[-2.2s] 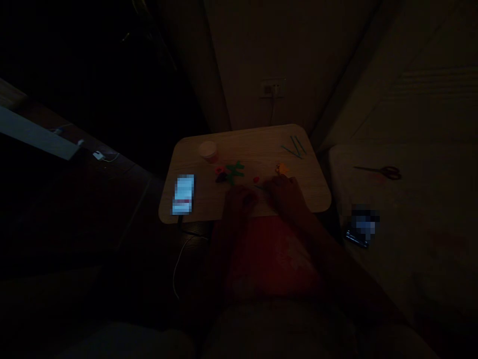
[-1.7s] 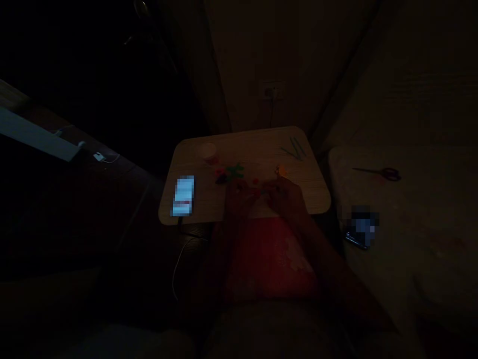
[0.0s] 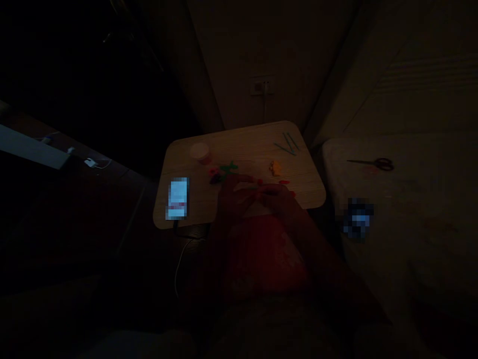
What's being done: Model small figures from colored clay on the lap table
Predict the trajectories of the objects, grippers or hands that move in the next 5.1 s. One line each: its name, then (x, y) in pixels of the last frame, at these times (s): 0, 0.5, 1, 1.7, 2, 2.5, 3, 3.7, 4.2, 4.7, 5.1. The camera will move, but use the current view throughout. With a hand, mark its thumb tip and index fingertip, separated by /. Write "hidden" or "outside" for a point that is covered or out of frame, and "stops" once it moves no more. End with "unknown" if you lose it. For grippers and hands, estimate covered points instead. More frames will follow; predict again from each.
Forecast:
green plastic sculpting tool: hidden hidden hidden (261, 189) (260, 187) (257, 190) (257, 191) (256, 188) (253, 193) stops
red clay piece: (258, 194) (259, 194) (258, 192) (247, 190) (245, 189) (243, 196) stops
left hand: (260, 196)/(260, 193) (259, 197)/(262, 193) (260, 196)/(259, 195) (253, 192)/(252, 190) (247, 192)/(248, 189) (250, 196)/(253, 193) (252, 198)/(251, 195) stops
right hand: (254, 198)/(254, 197) (253, 200)/(257, 198) (253, 197)/(259, 200) (263, 183)/(259, 185) (265, 189)/(262, 184) (266, 188)/(265, 189) (267, 188)/(266, 189) (265, 186)/(259, 189) (258, 189)/(258, 189) stops

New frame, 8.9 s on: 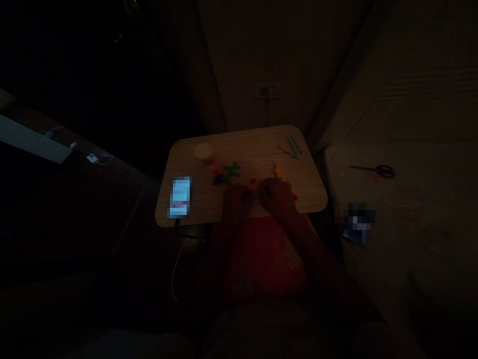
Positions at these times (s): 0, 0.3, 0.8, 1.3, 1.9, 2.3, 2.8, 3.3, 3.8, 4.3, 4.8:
green plastic sculpting tool: (256, 193) (258, 192) (256, 193) (257, 192) (257, 192) (260, 192) (258, 193) (258, 192) (262, 189) (264, 188) (258, 192)

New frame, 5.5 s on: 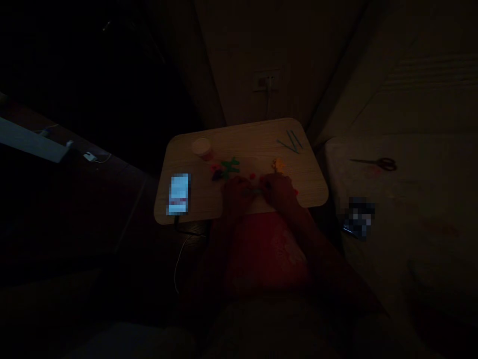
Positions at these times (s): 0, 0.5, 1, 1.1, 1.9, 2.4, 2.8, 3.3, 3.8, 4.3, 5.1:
right hand: (262, 185)/(261, 186) (266, 177)/(266, 182) (262, 184)/(261, 184) (261, 185)/(260, 186) (261, 184)/(260, 186) (262, 183)/(261, 184) (262, 184)/(261, 185) (270, 178)/(270, 181) (265, 182)/(264, 184) (262, 184)/(261, 185) (268, 177)/(267, 182)

